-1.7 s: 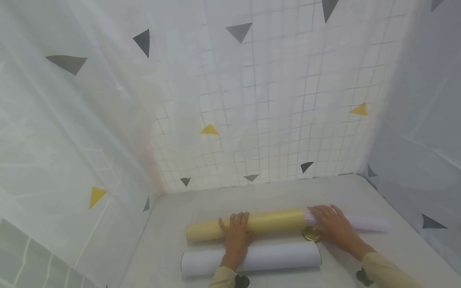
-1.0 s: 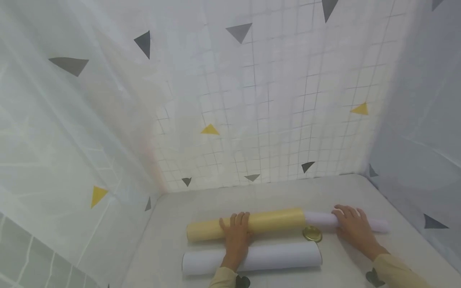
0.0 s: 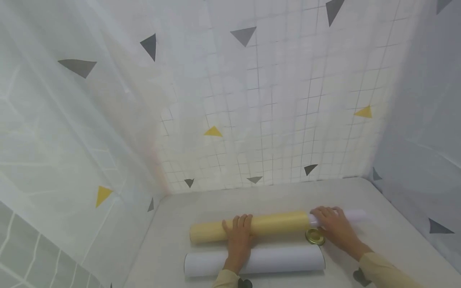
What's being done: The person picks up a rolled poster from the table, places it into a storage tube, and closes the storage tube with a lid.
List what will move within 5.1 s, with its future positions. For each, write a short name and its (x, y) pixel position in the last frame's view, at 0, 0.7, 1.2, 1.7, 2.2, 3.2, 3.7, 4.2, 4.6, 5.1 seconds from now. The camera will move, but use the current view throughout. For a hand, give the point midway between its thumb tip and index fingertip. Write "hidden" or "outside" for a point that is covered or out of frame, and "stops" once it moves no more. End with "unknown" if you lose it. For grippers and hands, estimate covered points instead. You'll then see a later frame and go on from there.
rolled white poster: (336, 217) (324, 218) (324, 218) (321, 217) (315, 217) (319, 219) (318, 219) (315, 222) stops
right hand: (320, 221) (328, 219) (339, 219) (334, 218) (320, 217) (331, 209) (331, 211) (323, 212) (316, 214) (316, 216)

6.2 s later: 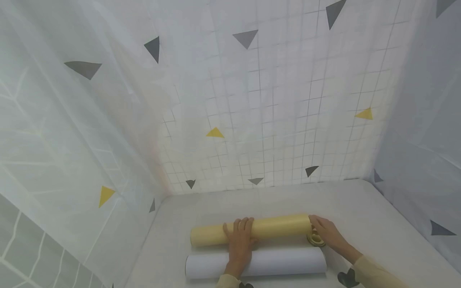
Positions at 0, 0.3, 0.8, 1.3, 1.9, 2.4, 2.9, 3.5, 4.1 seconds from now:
round gold lid: (316, 238) (316, 238) (315, 237) (317, 235) (319, 232) (316, 228) (315, 227) (315, 227) (311, 223)
right hand: (313, 218) (313, 221) (316, 234) (319, 233) (320, 231) (319, 233) (319, 226) (316, 225) (315, 215)

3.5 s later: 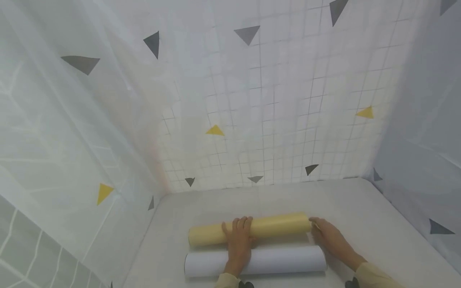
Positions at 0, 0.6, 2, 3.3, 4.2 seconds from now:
right hand: (316, 224) (315, 214) (308, 213) (303, 212) (304, 211)

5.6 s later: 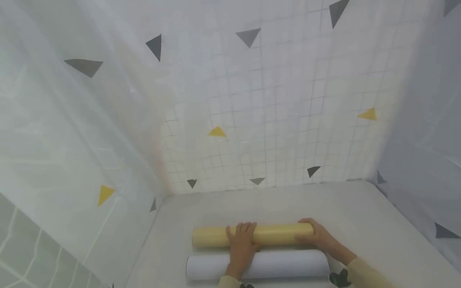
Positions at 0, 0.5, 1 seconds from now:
right hand: (303, 229) (309, 218) unknown

